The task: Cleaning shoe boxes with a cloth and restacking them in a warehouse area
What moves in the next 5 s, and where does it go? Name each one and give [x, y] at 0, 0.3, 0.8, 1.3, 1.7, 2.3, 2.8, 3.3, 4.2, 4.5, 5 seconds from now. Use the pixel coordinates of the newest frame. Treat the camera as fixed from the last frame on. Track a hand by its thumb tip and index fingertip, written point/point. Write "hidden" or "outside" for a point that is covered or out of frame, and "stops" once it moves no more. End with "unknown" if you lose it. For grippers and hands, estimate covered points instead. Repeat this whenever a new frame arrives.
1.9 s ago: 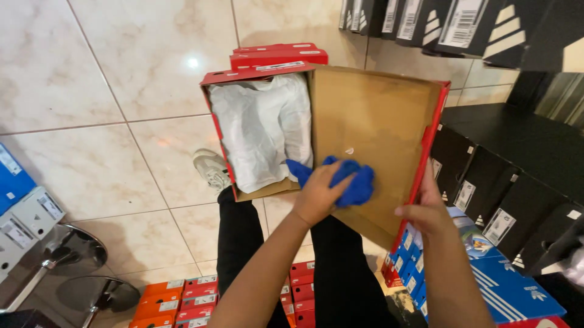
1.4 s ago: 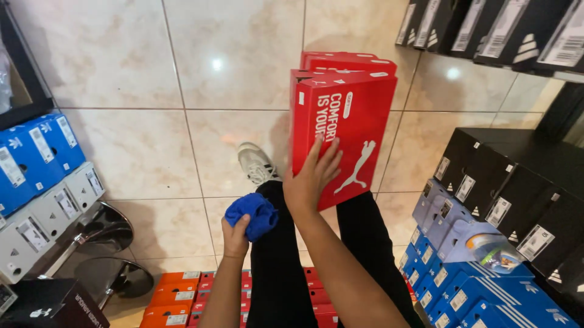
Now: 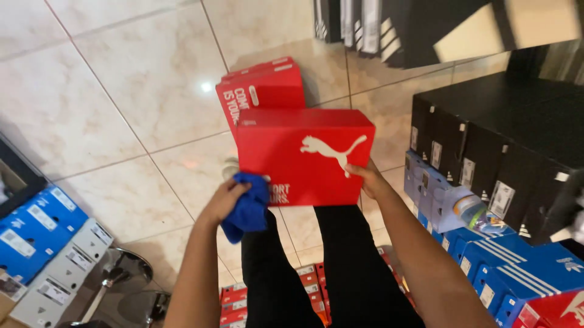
blue cleaning cloth: [246, 206] [248, 293] outside outside outside outside outside outside [429, 311] [419, 298] [410, 293]
red Puma shoe box: [306, 158] [360, 216] outside outside outside outside outside outside [458, 288] [441, 261] [437, 254]
left hand: [252, 181]/[250, 175] [239, 269]/[245, 272] outside outside outside outside outside outside [443, 302]/[440, 285] [432, 290]/[427, 277] [421, 281]/[417, 276]
right hand: [341, 164]/[344, 146] [420, 236]/[419, 220] outside outside outside outside outside outside [438, 303]/[432, 298] [422, 283]/[419, 277] [417, 274]/[412, 266]

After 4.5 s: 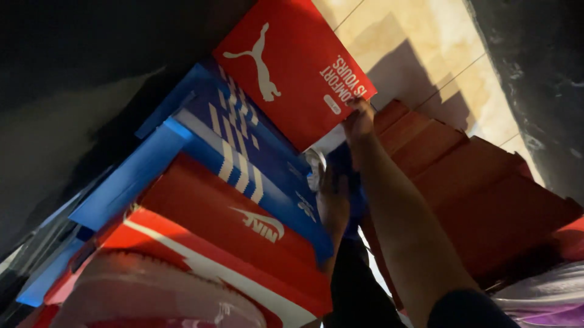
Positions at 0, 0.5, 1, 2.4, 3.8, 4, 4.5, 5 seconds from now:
blue cleaning cloth: [347, 182] [343, 195] [339, 320] outside outside outside outside outside
red Puma shoe box: [292, 73] [288, 70] [276, 90] hidden hidden hidden hidden hidden
left hand: [323, 164]/[310, 157] [319, 175]/[317, 171] [316, 316]/[317, 297] outside outside outside outside outside
right hand: [348, 103]/[349, 86] [340, 105]/[334, 100] [362, 184]/[366, 162] outside outside outside outside outside

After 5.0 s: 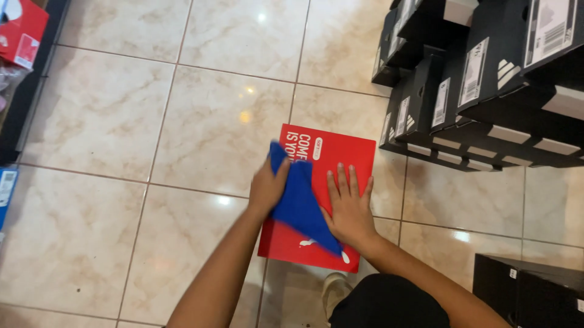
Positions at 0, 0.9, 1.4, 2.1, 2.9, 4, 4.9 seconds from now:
blue cleaning cloth: [299, 199] [292, 222] [327, 182] [316, 166] [310, 192] [344, 202] [387, 259]
left hand: [287, 159]/[278, 155] [292, 197]/[272, 177] [289, 185]/[283, 165] [279, 197]/[267, 185] [279, 197]/[269, 182] [276, 195]/[267, 182] [275, 197]/[263, 181]
right hand: [317, 207]/[328, 173] [316, 203]/[329, 173] [345, 197]/[349, 162] [294, 134]/[308, 129] [300, 192]/[296, 163] [350, 174]/[374, 150] [394, 268]/[396, 245]

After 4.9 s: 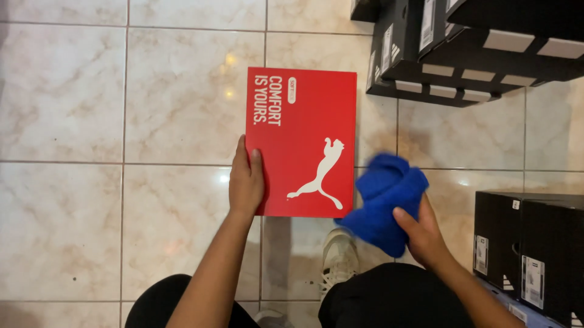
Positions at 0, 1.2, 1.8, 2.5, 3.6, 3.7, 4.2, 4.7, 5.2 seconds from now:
blue cleaning cloth: [385, 202] [317, 192] [275, 148] [307, 71] [337, 150] [349, 136] [333, 174] [352, 185] [293, 132]
left hand: [255, 149]/[241, 136] [301, 197]/[294, 193] [289, 142]/[267, 114] [262, 142]/[248, 122] [261, 140]/[251, 118] [260, 142]/[251, 119] [259, 142]/[249, 119] [251, 138]/[242, 115] [319, 151]/[310, 122]
right hand: [393, 210]/[394, 187] [308, 139]/[315, 106] [311, 141]/[315, 108] [277, 102]/[283, 70] [317, 188]/[327, 147] [321, 164]/[353, 124] [330, 146]/[346, 127] [358, 192]/[366, 152] [327, 125]/[330, 97]

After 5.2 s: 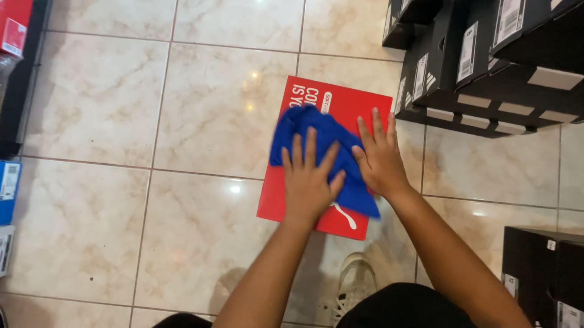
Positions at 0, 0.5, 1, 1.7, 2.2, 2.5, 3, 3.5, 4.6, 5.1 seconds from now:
blue cleaning cloth: [319, 153] [284, 161] [415, 193] [414, 222] [482, 185] [489, 182] [472, 212] [486, 168] [301, 217] [243, 260]
red Puma shoe box: [326, 157] [326, 157] [392, 169] [368, 177] [371, 177] [361, 179] [369, 174] [371, 176] [424, 169] [340, 154]
left hand: [344, 174]/[338, 145] [270, 155]/[263, 143] [411, 204]/[409, 165] [400, 227]/[411, 209] [465, 197]/[473, 173] [472, 189]/[480, 168] [448, 225]/[463, 208] [465, 189]/[472, 166] [289, 229]/[305, 208] [236, 257]/[253, 251]
right hand: [354, 149]/[359, 122] [344, 154]/[359, 122] [484, 221]/[461, 154] [479, 241]/[473, 203] [478, 245]/[472, 199] [473, 250]/[462, 210] [478, 243]/[468, 204] [481, 247]/[471, 208] [507, 201]/[494, 137] [291, 185]/[315, 124]

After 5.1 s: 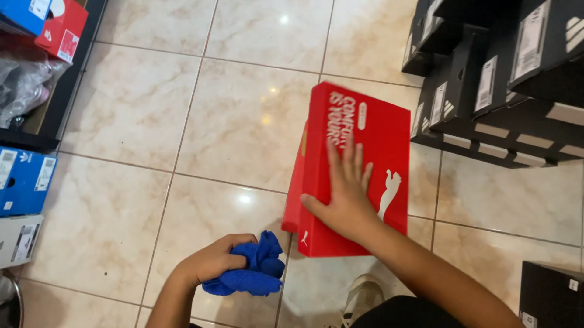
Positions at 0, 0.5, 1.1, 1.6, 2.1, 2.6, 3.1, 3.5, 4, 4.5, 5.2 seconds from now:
blue cleaning cloth: [251, 268] [259, 257] [281, 255] outside hidden hidden hidden hidden hidden hidden hidden
red Puma shoe box: [351, 171] [345, 197] [353, 215] outside hidden hidden hidden hidden hidden outside outside
left hand: [245, 264]/[261, 259] [247, 253]/[257, 250] [319, 222]/[305, 224] outside unknown
right hand: [302, 198]/[329, 142] [339, 257]/[309, 239] [394, 205]/[397, 183] unknown

